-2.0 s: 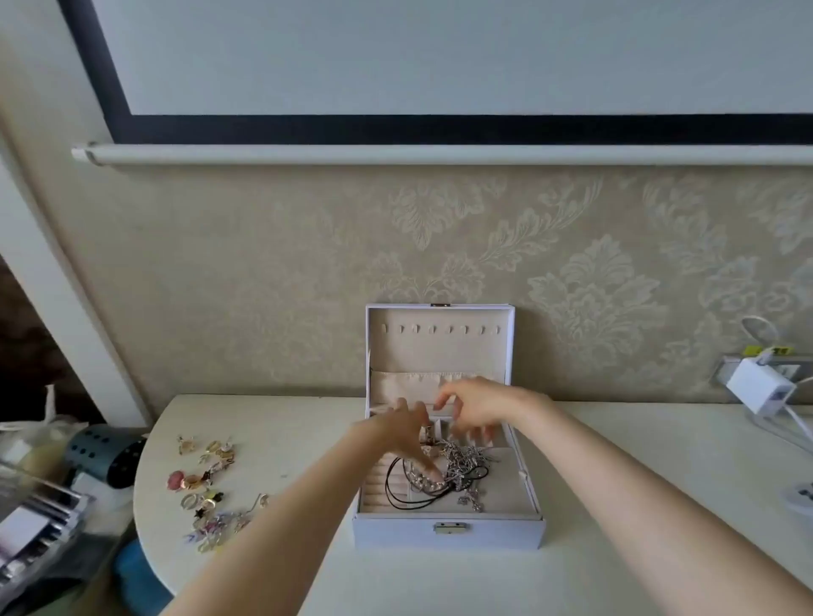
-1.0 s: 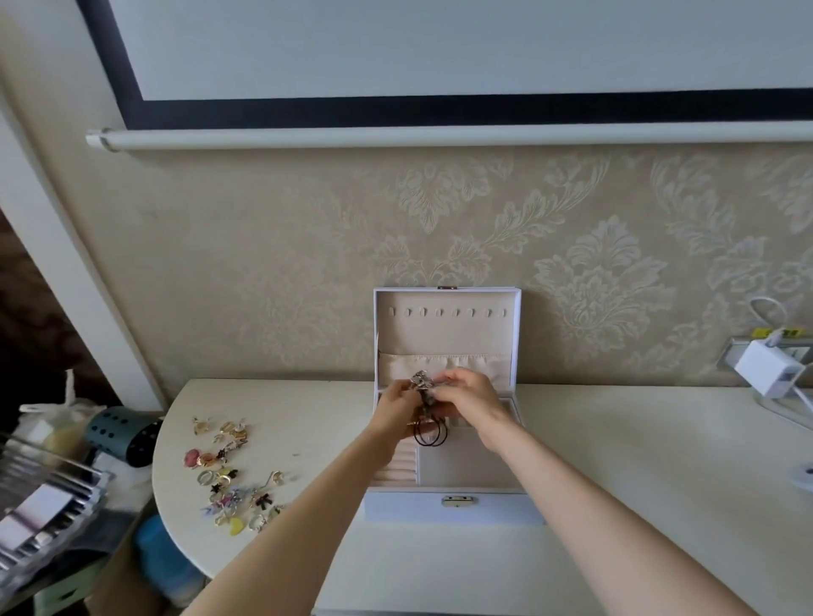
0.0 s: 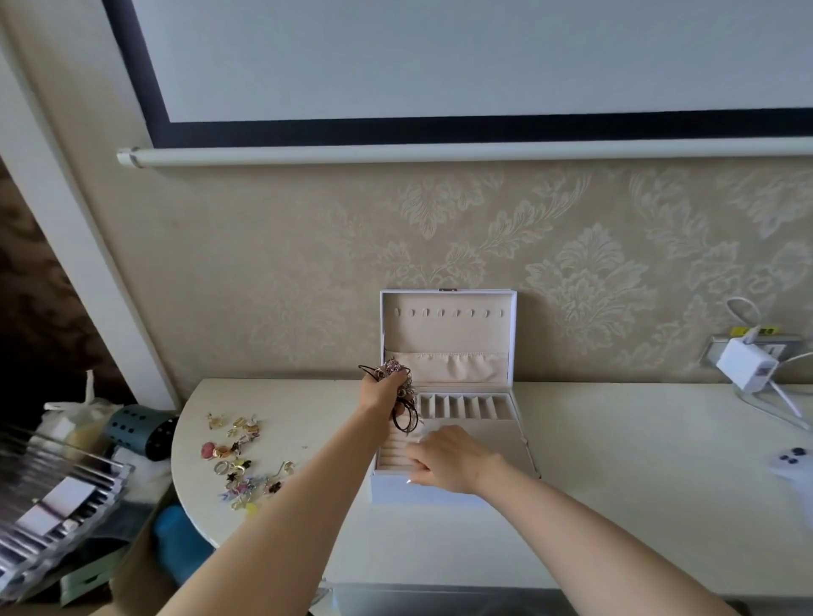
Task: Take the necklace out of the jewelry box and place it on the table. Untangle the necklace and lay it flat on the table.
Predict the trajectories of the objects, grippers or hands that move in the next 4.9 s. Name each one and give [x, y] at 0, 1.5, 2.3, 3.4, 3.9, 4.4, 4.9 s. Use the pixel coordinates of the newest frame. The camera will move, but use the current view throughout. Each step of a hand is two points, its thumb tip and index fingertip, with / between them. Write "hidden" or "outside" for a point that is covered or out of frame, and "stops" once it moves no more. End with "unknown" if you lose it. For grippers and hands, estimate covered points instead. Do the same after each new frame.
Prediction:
white jewelry box: [452, 403] [550, 395] [595, 392] stops
tangled bunch of necklaces: [398, 390] [395, 449] [418, 455] [413, 470] [412, 477] stops
left hand: [405, 377]/[399, 381] [411, 441]/[401, 432] [405, 451]/[411, 432] [410, 484]/[408, 472] [396, 456]/[386, 441] [388, 438]/[385, 439] [379, 446]/[385, 434]
right hand: [411, 471]/[426, 461] [472, 432]/[455, 402] [459, 441]/[441, 432] [426, 461]/[418, 438] [441, 439]/[441, 436] [433, 451]/[429, 445] [453, 436]/[452, 434]

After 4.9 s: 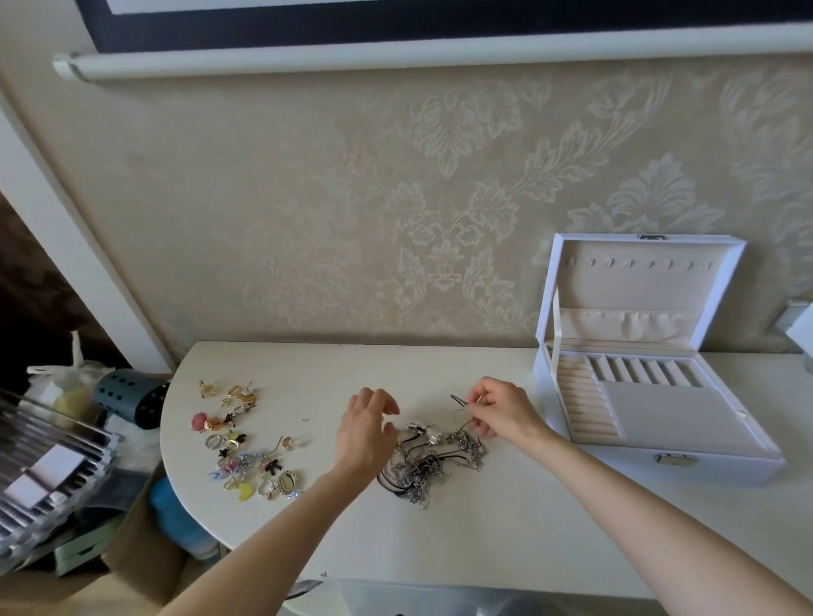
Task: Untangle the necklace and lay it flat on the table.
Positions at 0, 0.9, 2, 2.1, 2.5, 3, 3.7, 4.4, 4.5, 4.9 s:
tangled bunch of necklaces: [426, 460] [408, 468] [404, 480] [407, 486] [413, 505] stops
thin silver chain necklace: hidden [470, 430] [482, 408] [480, 410] [459, 389] [452, 388] [434, 344] [431, 358] stops
brown cord necklace with gold beads: [462, 414] [446, 429] [435, 419] stops
left hand: [388, 420]/[395, 408] [420, 484]/[413, 425] [393, 424]/[394, 420] [406, 432]/[408, 431] [445, 407]/[433, 363] [408, 340]/[421, 347] [384, 347]/[387, 344] [377, 359]/[381, 352] [380, 362]/[379, 352] [425, 439]/[411, 424]
right hand: [472, 412]/[471, 409] [481, 432]/[483, 416] [482, 391]/[483, 389] [480, 390]/[478, 386] [462, 373]/[453, 358] [464, 392]/[452, 373] [493, 344]/[480, 338] [485, 362]/[477, 356] [484, 366]/[477, 354] [444, 415]/[444, 407]

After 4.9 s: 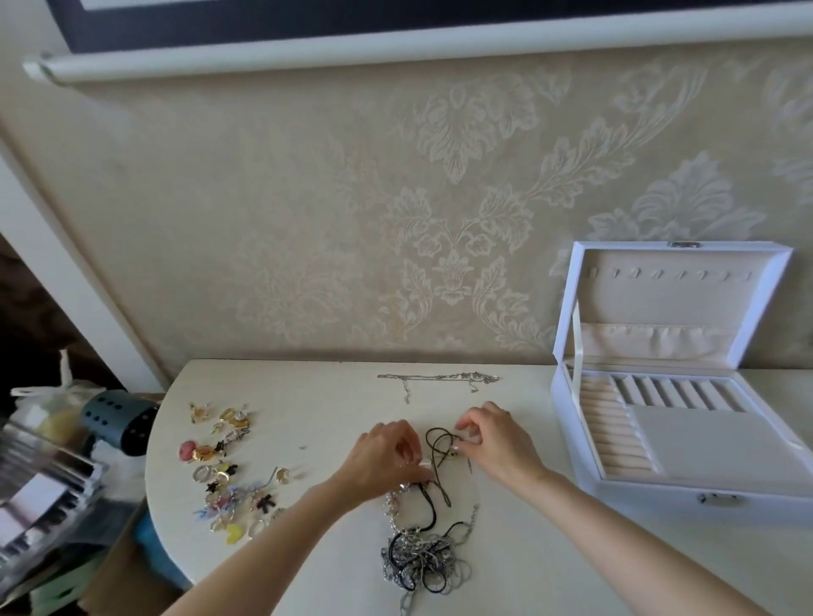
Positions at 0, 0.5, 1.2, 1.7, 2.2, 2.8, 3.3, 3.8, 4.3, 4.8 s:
pearl bead necklace: [393, 508] [388, 507] [401, 497] [400, 493] [403, 492] [400, 493] [407, 488] [406, 500] [406, 500] [426, 491]
brown cord necklace with gold beads: [443, 447] [465, 457] [456, 467] [460, 465] [461, 457] [463, 459] [448, 457] [453, 452] [453, 455] [457, 458]
left hand: [434, 470]/[418, 453] [420, 472]/[402, 454] [413, 427]/[425, 441] [424, 434]/[430, 445] [416, 420]/[430, 445] [419, 448]/[414, 437] [386, 421]/[395, 418] [425, 476]/[431, 464] [430, 459]/[424, 457] [439, 474]/[437, 462]
right hand: [454, 442]/[454, 432] [496, 447]/[491, 452] [436, 451]/[433, 432] [431, 451]/[431, 419] [442, 437]/[442, 431] [455, 420]/[461, 427] [458, 417]/[459, 433] [450, 417]/[452, 427] [456, 429]/[460, 436] [461, 416]/[459, 425]

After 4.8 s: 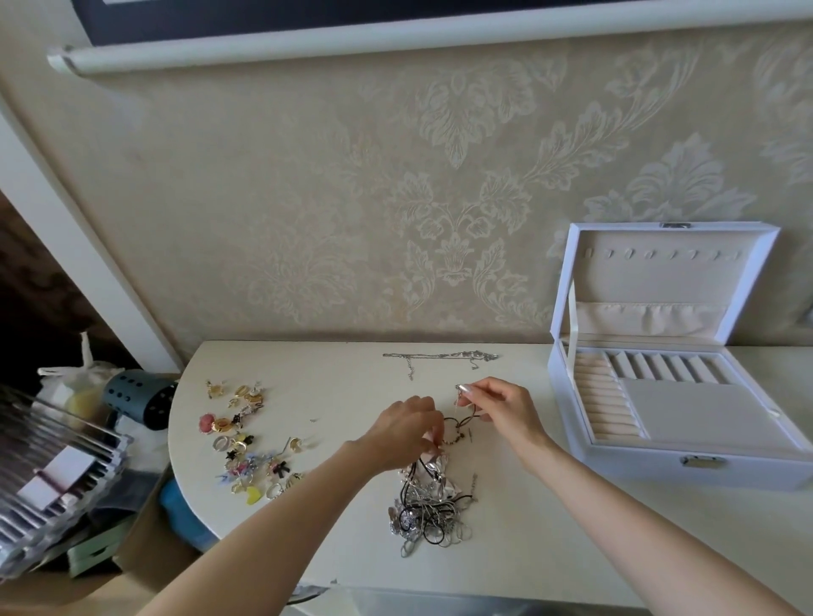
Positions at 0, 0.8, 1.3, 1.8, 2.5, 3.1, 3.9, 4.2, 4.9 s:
pearl bead necklace: [429, 457] [416, 407] [416, 427] [389, 431] [405, 429] [388, 429] [378, 425] [377, 429] [419, 394]
left hand: [441, 443]/[439, 432] [418, 365]/[411, 354] [382, 392]/[383, 379] [366, 417]/[368, 391] [408, 424]/[404, 423] [399, 402]/[395, 410] [387, 385]/[386, 393] [398, 390]/[394, 398] [398, 391]/[399, 389]
right hand: [462, 389]/[459, 398] [418, 428]/[408, 428] [433, 427]/[425, 415] [420, 444]/[423, 442] [422, 447]/[433, 450] [433, 420]/[435, 422] [421, 432]/[424, 434] [422, 430]/[425, 424] [444, 396]/[435, 386]

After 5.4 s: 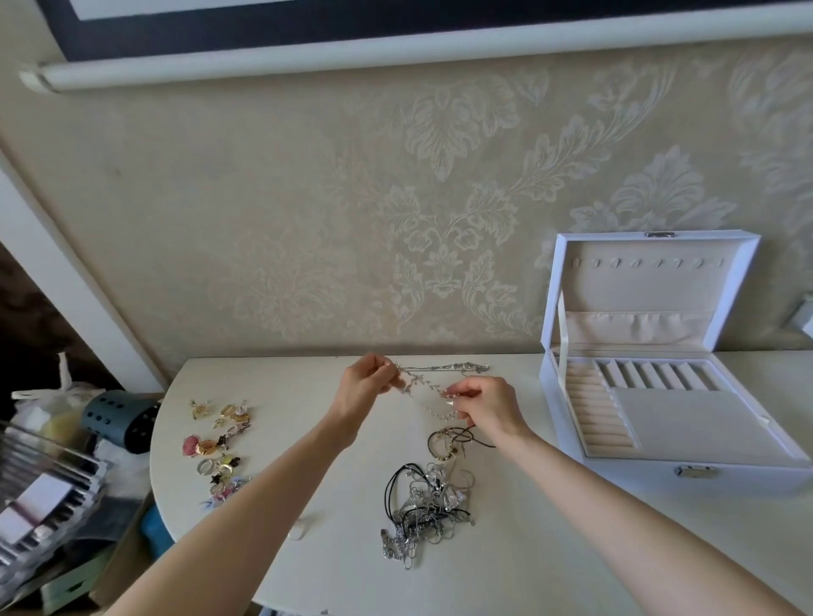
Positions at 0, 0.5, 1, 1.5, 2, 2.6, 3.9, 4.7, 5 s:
pearl bead necklace: [428, 391] [419, 398] [441, 386] [435, 377] [425, 366] [421, 376] [421, 383] stops
brown cord necklace with gold beads: [455, 442] [455, 442] [455, 442] [455, 442] [455, 442] [455, 442] [455, 442] [462, 434] [466, 430]
left hand: [392, 371]/[396, 377] [385, 391]/[382, 394] [410, 379]/[406, 382] [393, 368]/[396, 371] [376, 361]/[374, 362] [370, 362]/[363, 366] [412, 421]/[410, 411] [445, 480]/[436, 436] [452, 481]/[449, 459]
right hand: [450, 402]/[445, 396] [458, 393]/[449, 388] [484, 382]/[474, 378] [473, 380]/[469, 374] [469, 370]/[460, 362] [460, 383]/[457, 369] [477, 422]/[451, 414] [465, 431]/[468, 428] [468, 427]/[469, 423]

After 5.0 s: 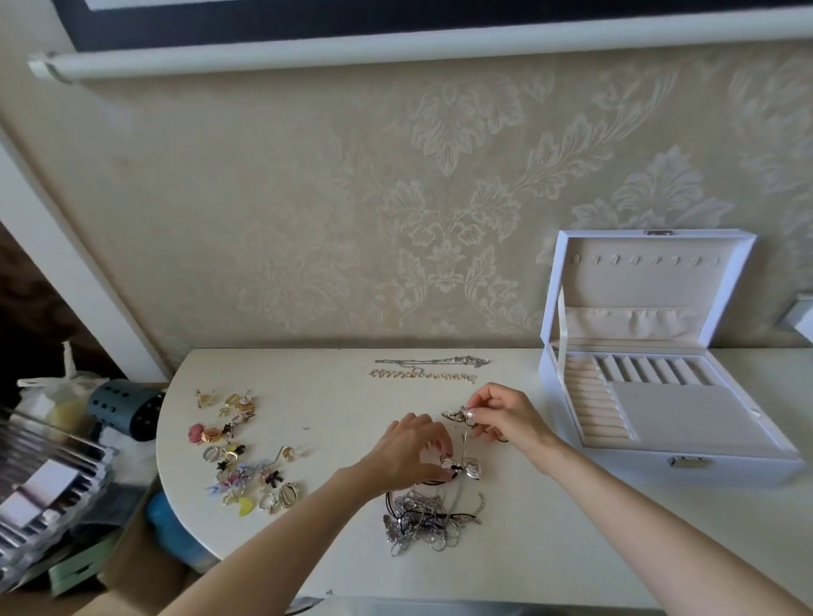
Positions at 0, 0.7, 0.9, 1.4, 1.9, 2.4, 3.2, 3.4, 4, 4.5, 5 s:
brown cord necklace with gold beads: [467, 420] [487, 430] [486, 426] [488, 424] [494, 416] [463, 417] [440, 404] [439, 411] [440, 416] [440, 399] [433, 383]
left hand: [453, 470]/[450, 449] [430, 454]/[428, 440] [429, 461]/[425, 446] [428, 458]/[425, 436] [432, 459]/[420, 444] [441, 406]/[441, 389] [434, 393]/[430, 380] [433, 395]/[430, 376] [421, 397]/[432, 379] [415, 393]/[423, 391] [370, 374]/[374, 386]
right hand: [469, 418]/[469, 414] [493, 421]/[476, 423] [491, 418]/[474, 419] [489, 411]/[471, 410] [497, 402]/[478, 397] [465, 410]/[456, 400] [451, 388]/[451, 371] [448, 400]/[441, 387] [446, 406]/[433, 374] [454, 371]/[447, 369] [483, 376]/[477, 373]

